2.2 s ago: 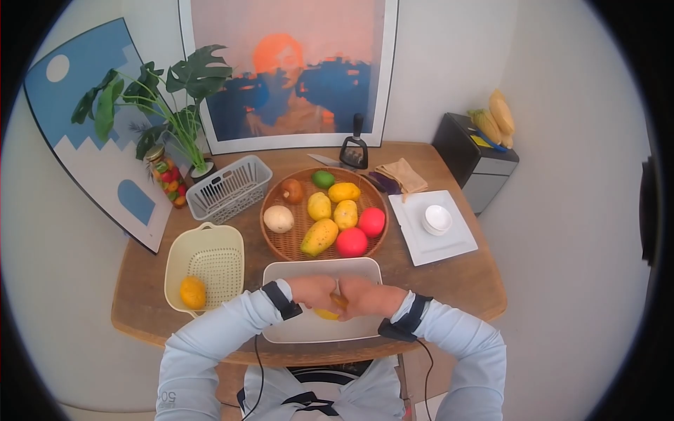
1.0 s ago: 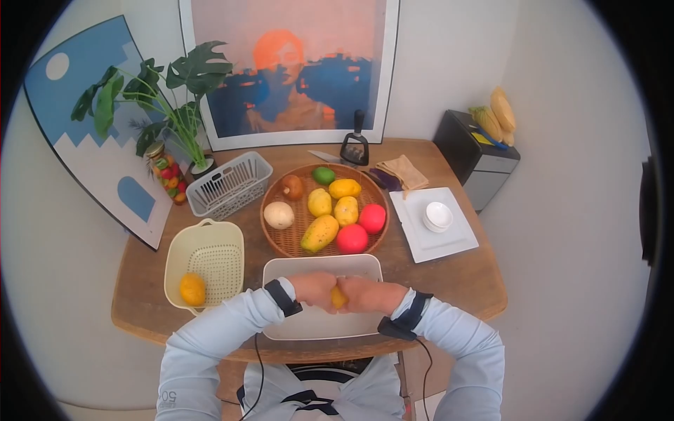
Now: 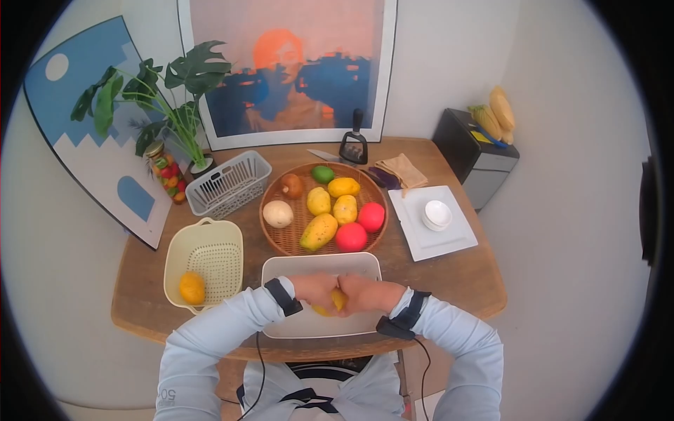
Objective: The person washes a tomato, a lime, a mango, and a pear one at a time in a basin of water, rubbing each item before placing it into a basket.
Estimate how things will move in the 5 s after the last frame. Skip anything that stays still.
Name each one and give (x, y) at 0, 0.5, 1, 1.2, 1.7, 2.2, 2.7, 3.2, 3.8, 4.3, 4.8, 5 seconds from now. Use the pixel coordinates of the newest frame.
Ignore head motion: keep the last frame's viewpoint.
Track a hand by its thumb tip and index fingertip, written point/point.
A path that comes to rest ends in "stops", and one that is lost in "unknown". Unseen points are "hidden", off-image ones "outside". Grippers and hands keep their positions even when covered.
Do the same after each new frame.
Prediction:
yellow mango: (332, 302) (331, 294) (329, 306) (336, 296) (331, 178) (325, 196) (314, 200) (312, 194) (314, 199) (327, 198) (314, 198) (314, 196)
left hand: (335, 318)/(335, 297) (340, 313)/(329, 295) (327, 324)/(329, 304) (326, 319)/(330, 299) (330, 180)/(329, 171) (320, 189)/(316, 181) (311, 183)/(311, 189) (306, 180)/(307, 186) (309, 183)/(313, 183) (327, 188)/(326, 185) (299, 180)/(306, 188) (297, 182)/(306, 188)
right hand: (340, 317)/(338, 290) (336, 311)/(338, 287) (338, 319)/(330, 301) (335, 315)/(330, 292) (331, 170)/(342, 162) (337, 183)/(331, 191) (322, 189)/(324, 189) (317, 188)/(323, 189) (319, 186)/(326, 192) (334, 182)/(338, 181) (318, 189)/(323, 184) (318, 186)/(321, 181)

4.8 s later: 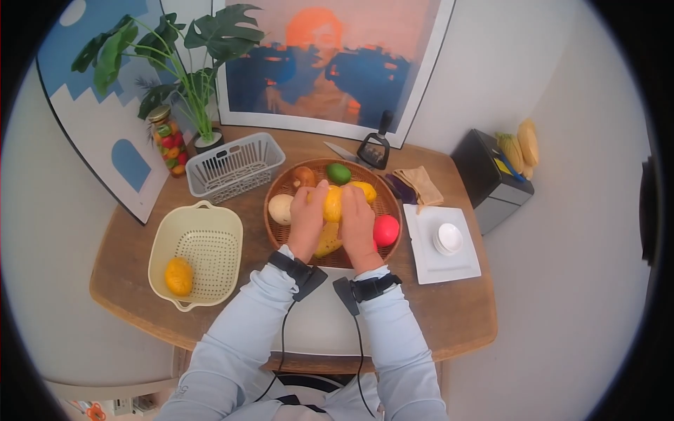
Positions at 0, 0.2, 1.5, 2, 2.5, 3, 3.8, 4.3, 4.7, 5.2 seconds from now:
yellow mango: (333, 204) (333, 202) (335, 209) (331, 196) (327, 195) (346, 199) (351, 210) (348, 207) (337, 206) (335, 207)
left hand: (320, 181)/(325, 190) (317, 182)/(325, 191) (339, 188)/(339, 193) (330, 185)/(326, 182) (328, 185)/(329, 181) (333, 185)/(348, 174) (346, 190)/(353, 204) (356, 197)/(350, 189) (336, 188)/(339, 193) (334, 189)/(336, 197)
right hand: (340, 196)/(345, 190) (342, 193)/(344, 187) (349, 191)/(352, 190) (341, 191)/(348, 187) (341, 193)/(344, 190) (349, 191)/(360, 183) (371, 188)/(363, 190) (359, 191)/(355, 191) (344, 193)/(346, 190) (341, 194)/(344, 188)

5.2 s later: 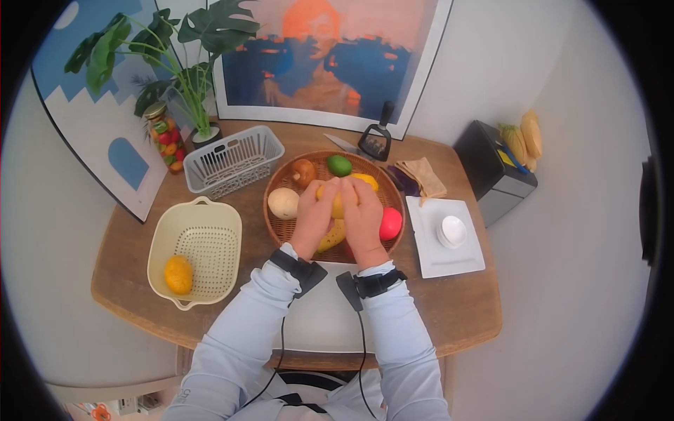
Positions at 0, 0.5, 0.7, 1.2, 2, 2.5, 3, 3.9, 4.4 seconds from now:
left hand: (334, 182)/(337, 190) (333, 182)/(325, 180) (339, 183)/(337, 187) (335, 183)/(337, 185) (333, 180)/(331, 177) (336, 182)/(342, 191) (346, 186)/(349, 188) (333, 178)/(347, 184) (342, 182)/(353, 190)
right hand: (342, 187)/(345, 181) (346, 186)/(345, 189) (348, 185)/(352, 184) (360, 180)/(354, 187) (355, 181)/(345, 194) (345, 187)/(348, 192) (354, 183)/(359, 183) (349, 186)/(355, 179) (361, 182)/(360, 180)

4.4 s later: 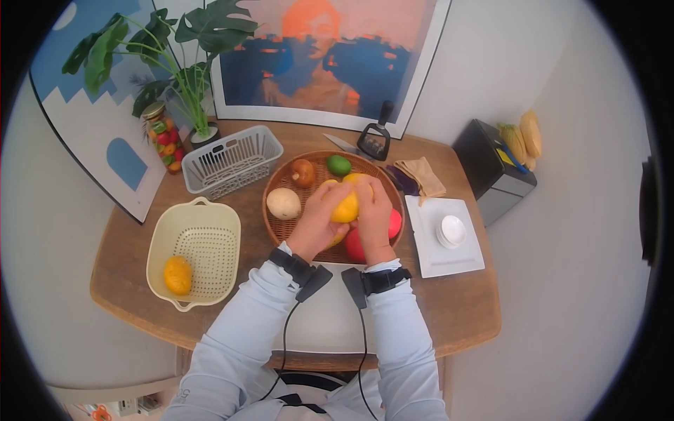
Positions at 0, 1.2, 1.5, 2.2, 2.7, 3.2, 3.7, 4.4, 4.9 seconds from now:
yellow mango: (344, 203) (329, 188) (326, 187) (332, 192) (334, 196) (335, 192) (337, 191) (340, 192) (347, 196)
left hand: (341, 182)/(352, 190) (330, 177)/(328, 179) (331, 177)/(329, 177) (334, 178)/(333, 182) (336, 181)/(334, 187) (343, 184)/(336, 182) (351, 196)/(341, 181) (352, 202)/(342, 176) (358, 216)/(344, 178)
right hand: (360, 181)/(359, 180) (342, 184)/(348, 189) (343, 184)/(347, 195) (349, 182)/(346, 195) (352, 183)/(347, 195) (354, 182)/(346, 192) (358, 181)/(347, 194) (358, 181)/(348, 188) (367, 181)/(356, 190)

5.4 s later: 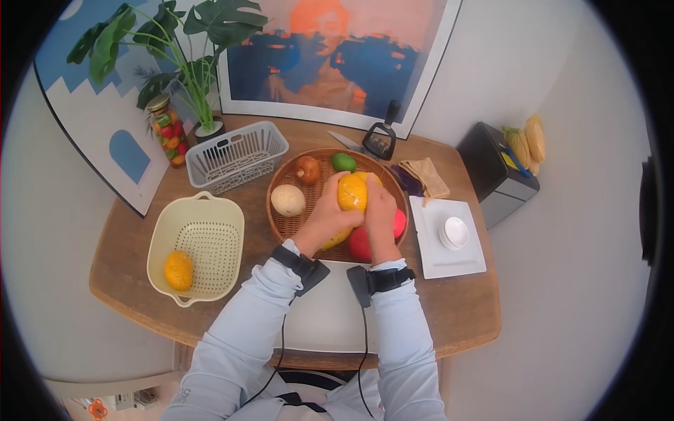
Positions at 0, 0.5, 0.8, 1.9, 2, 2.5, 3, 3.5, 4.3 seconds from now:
yellow mango: (352, 194) (359, 199) (351, 197) (344, 198) (344, 201) (348, 199) (350, 202) (345, 203) (344, 205)
left hand: (361, 212)/(350, 177) (359, 198)/(359, 187) (345, 183)/(352, 185) (331, 177)/(344, 186) (337, 179)/(346, 187) (340, 178)/(349, 185) (349, 183)/(358, 191) stops
right hand: (367, 179)/(359, 186) (385, 177)/(373, 178) (363, 178)/(360, 180) (354, 184)/(355, 178) (357, 183)/(356, 179) (351, 182)/(361, 178) (364, 179)/(359, 183) (356, 180)/(358, 184) (356, 180)/(355, 186)

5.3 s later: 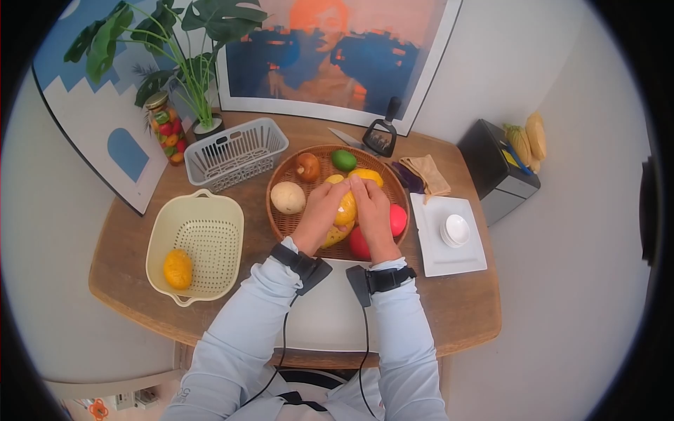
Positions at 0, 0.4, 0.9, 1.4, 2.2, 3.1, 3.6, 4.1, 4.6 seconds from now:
yellow mango: (344, 205) (344, 205) (344, 206) (347, 206) (347, 199) (350, 197) (346, 198) (349, 197) (352, 194)
left hand: (346, 180)/(350, 192) (346, 181)/(351, 192) (347, 182)/(350, 193) (348, 182)/(351, 197) (345, 179)/(350, 184) (344, 175)/(354, 186) (345, 178)/(349, 185) (349, 180)/(354, 183) (335, 171)/(348, 183)

